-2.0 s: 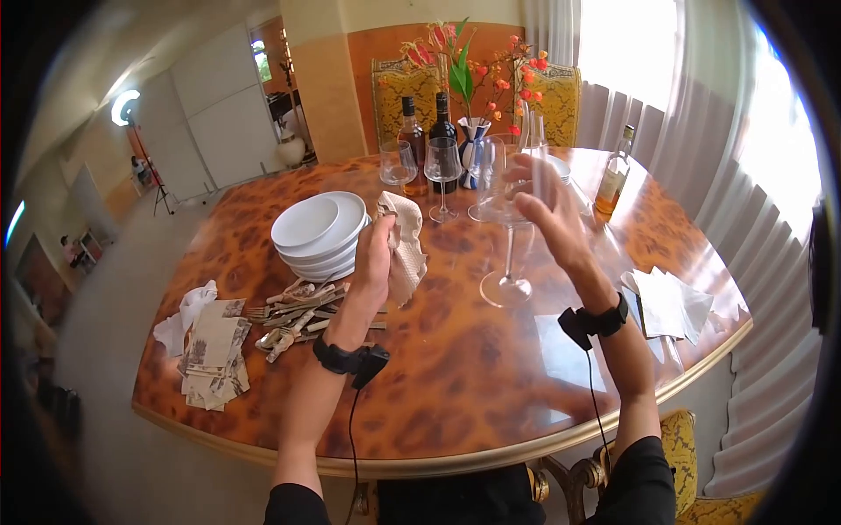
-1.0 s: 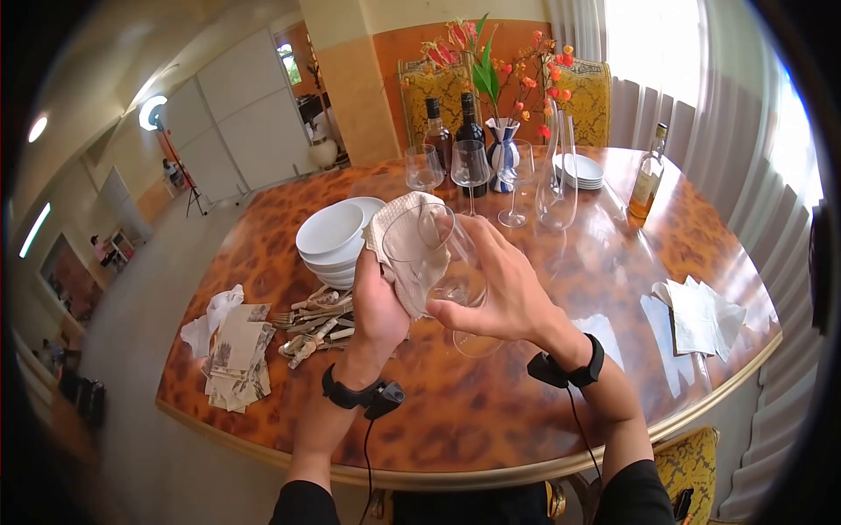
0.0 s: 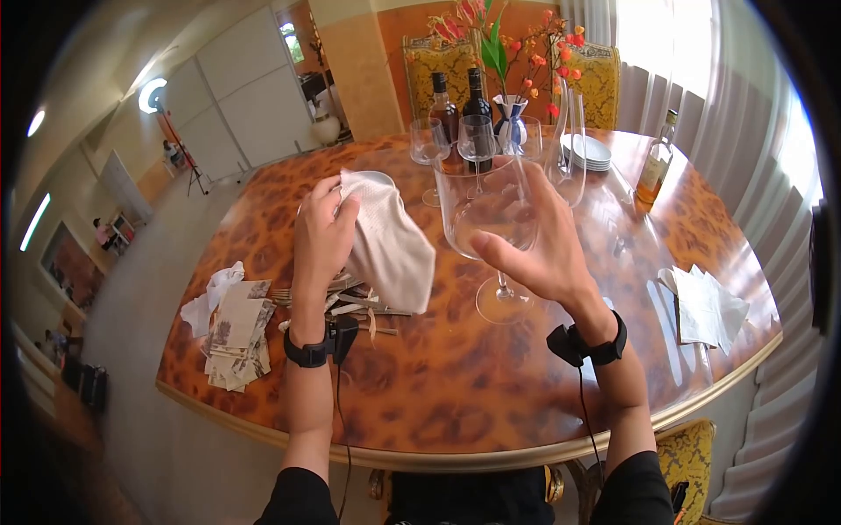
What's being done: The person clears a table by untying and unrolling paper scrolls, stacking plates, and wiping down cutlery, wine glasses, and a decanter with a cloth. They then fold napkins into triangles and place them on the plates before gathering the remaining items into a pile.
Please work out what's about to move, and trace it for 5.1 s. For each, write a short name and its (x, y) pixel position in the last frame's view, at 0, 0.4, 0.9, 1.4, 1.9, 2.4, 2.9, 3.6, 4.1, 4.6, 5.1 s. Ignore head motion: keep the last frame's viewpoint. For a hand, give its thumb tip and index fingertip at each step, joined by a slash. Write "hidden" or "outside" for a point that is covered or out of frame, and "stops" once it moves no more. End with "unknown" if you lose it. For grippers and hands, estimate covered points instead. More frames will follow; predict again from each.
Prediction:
beige cloth: (389, 243) (383, 237) (399, 233) (435, 208) (406, 195) (403, 193) (397, 197) (432, 216) (400, 202) (403, 210) (384, 244)
clear wine glass: (489, 226) (484, 233) (457, 240) (466, 226) (393, 215) (391, 230) (385, 227) (394, 253) (394, 231) (387, 232) (390, 241)
left hand: (352, 191)/(350, 189) (342, 177)/(375, 194) (367, 221)/(389, 187) (437, 242)/(420, 189) (355, 209)/(389, 180) (339, 247)/(375, 189) (354, 241)/(372, 187) (325, 279)/(378, 206) (336, 254)/(369, 197) (320, 227)/(387, 194) (338, 210)/(368, 199)
right hand: (477, 241)/(505, 166) (475, 247)/(498, 171) (453, 277)/(466, 201) (455, 270)/(483, 184) (447, 261)/(474, 196) (441, 283)/(456, 274) (451, 279)/(464, 275) (437, 311)/(451, 315) (440, 280)/(456, 274) (430, 291)/(438, 291) (426, 287)/(422, 309)

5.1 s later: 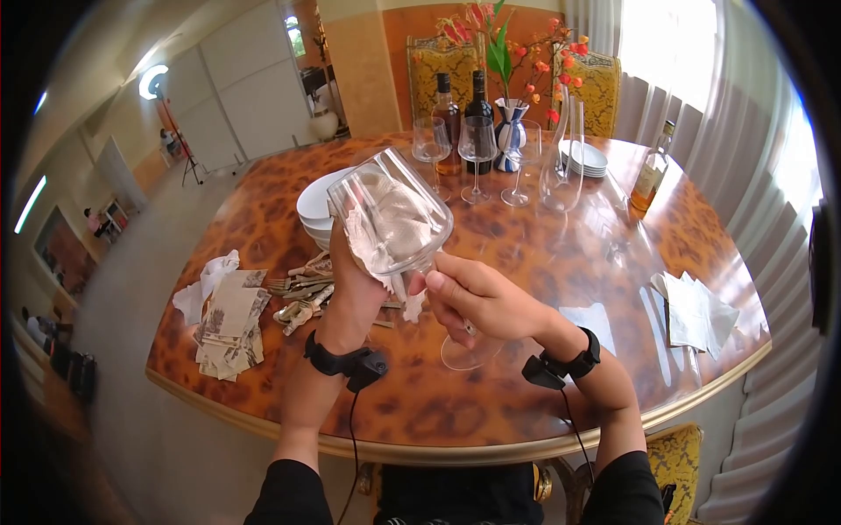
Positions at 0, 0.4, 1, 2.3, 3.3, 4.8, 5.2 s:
beige cloth: (389, 234) (388, 236) (432, 233) (458, 317) (504, 271) (409, 230) (413, 221)
clear wine glass: (397, 230) (393, 231) (431, 211) (493, 236) (559, 247) (528, 215) (468, 246)
left hand: (346, 198)/(376, 189) (348, 196)/(376, 188) (357, 198)/(411, 191) (484, 265)/(494, 258) (505, 312)/(509, 289) (378, 190)/(390, 175) (390, 222)/(416, 190)
right hand: (431, 275)/(425, 297) (430, 277)/(421, 303) (441, 258)/(429, 263) (520, 281)/(540, 196) (588, 236)/(596, 205) (534, 214)/(556, 145) (443, 289)/(481, 181)

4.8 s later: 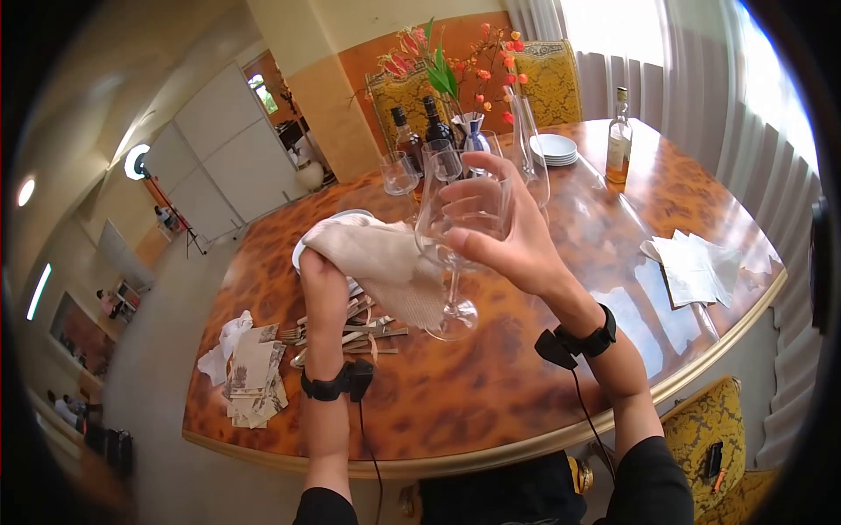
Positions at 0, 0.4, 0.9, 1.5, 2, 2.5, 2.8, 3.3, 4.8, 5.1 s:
beige cloth: (378, 262) (374, 255) (394, 287) (411, 285) (374, 276) (444, 296) (350, 280) (382, 304) (451, 261) (449, 258)
clear wine glass: (461, 226) (417, 265) (482, 217) (492, 236) (518, 218) (484, 224) (468, 236) (467, 303) (463, 293) (456, 293)
left hand: (344, 235)/(351, 220) (353, 261)/(373, 228) (390, 286)/(374, 267) (401, 269)/(417, 246) (348, 260)/(365, 241) (445, 298)/(455, 272) (325, 245)/(335, 233) (347, 260)/(377, 262) (480, 349)/(459, 298) (473, 325)/(469, 297)
right hand: (458, 225)/(479, 155) (404, 307)/(416, 208) (486, 213)/(507, 146) (475, 308)/(552, 153) (486, 279)/(550, 139) (491, 235)/(518, 143) (454, 248)/(469, 168) (454, 318)/(472, 250) (482, 266)/(476, 252) (482, 277)/(475, 262)

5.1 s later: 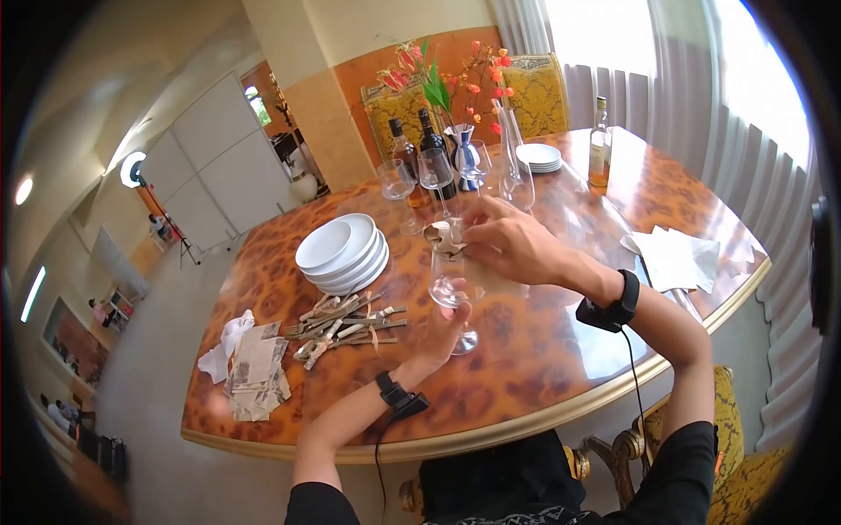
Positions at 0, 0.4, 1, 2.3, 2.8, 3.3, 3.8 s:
beige cloth: (447, 239) (535, 251) (465, 280) (476, 332) (472, 335) (469, 340) (512, 259)
clear wine glass: (452, 278) (417, 269) (430, 318) (457, 326) (461, 328) (457, 327) (396, 266)
left hand: (468, 304)/(463, 284) (413, 290)/(420, 278) (414, 324)/(429, 313) (470, 365)/(459, 295) (474, 371)/(468, 291) (469, 373)/(475, 293) (432, 282)/(417, 233)
right hand: (475, 253)/(469, 243) (549, 234)/(545, 245) (489, 343)/(481, 318) (499, 350)/(484, 342) (509, 349)/(493, 342) (504, 348)/(489, 342) (513, 270)/(509, 253)

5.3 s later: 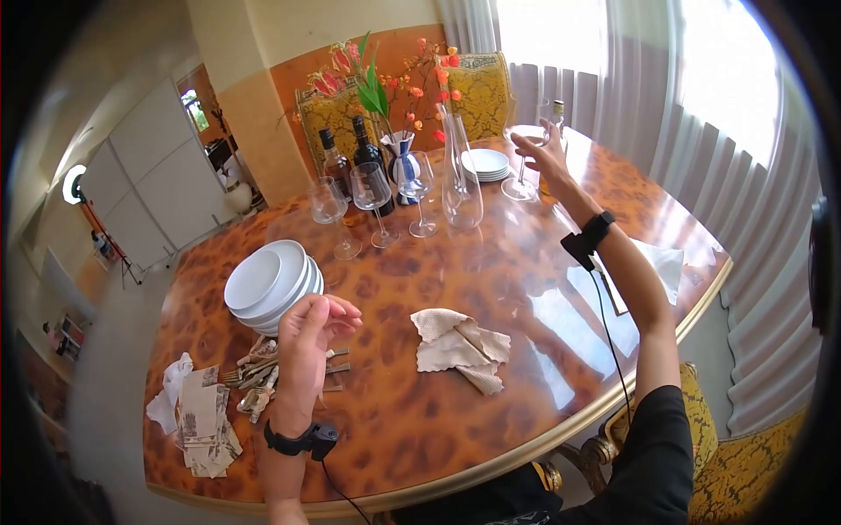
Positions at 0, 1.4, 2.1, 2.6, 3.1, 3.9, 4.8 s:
clear wine glass: (530, 144) hidden (490, 174) stops
curved glass decanter: (460, 181) (460, 181) (459, 178) (460, 189) (466, 193) (567, 257) (541, 214)
left hand: (322, 297)/(341, 317) (288, 307)/(305, 314) (279, 330)/(298, 338) (255, 370)/(270, 375) (193, 354)/(200, 384) (416, 180)/(402, 158) (419, 175)/(406, 171)
right hand: (513, 138)/(539, 125) (452, 178)/(473, 157) (461, 184)/(470, 173) (458, 188)/(468, 177) (461, 189)/(474, 176) (592, 257)/(595, 248) (568, 218)/(570, 210)

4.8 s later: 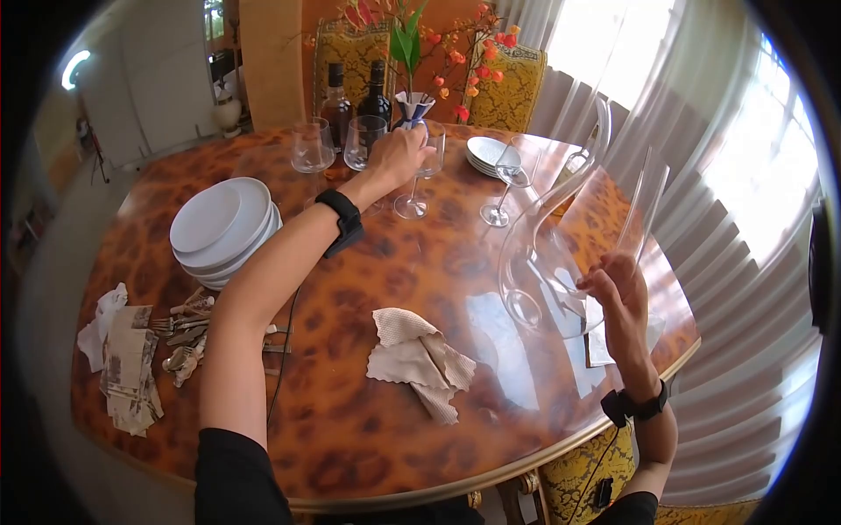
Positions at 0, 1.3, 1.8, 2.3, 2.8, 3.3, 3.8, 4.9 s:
clear wine glass: (420, 161) (308, 218) (314, 219) (322, 204) (457, 224) (492, 153) (466, 162) (463, 163)
curved glass decanter: (568, 256) (415, 160) stops
left hand: (431, 151)/(418, 141) (293, 211)/(270, 209) (301, 216)/(274, 213) (313, 196)/(286, 191) (474, 229)/(449, 205) (236, 349)/(244, 351) (174, 423)/(183, 421) (173, 356)/(188, 359)
right hand: (598, 274)/(601, 264) (412, 163)/(428, 161) (414, 161)/(429, 160) (414, 166)/(450, 147) (427, 245)/(471, 167) (479, 149)/(513, 137) (450, 151)/(486, 142) (501, 163)/(534, 157)

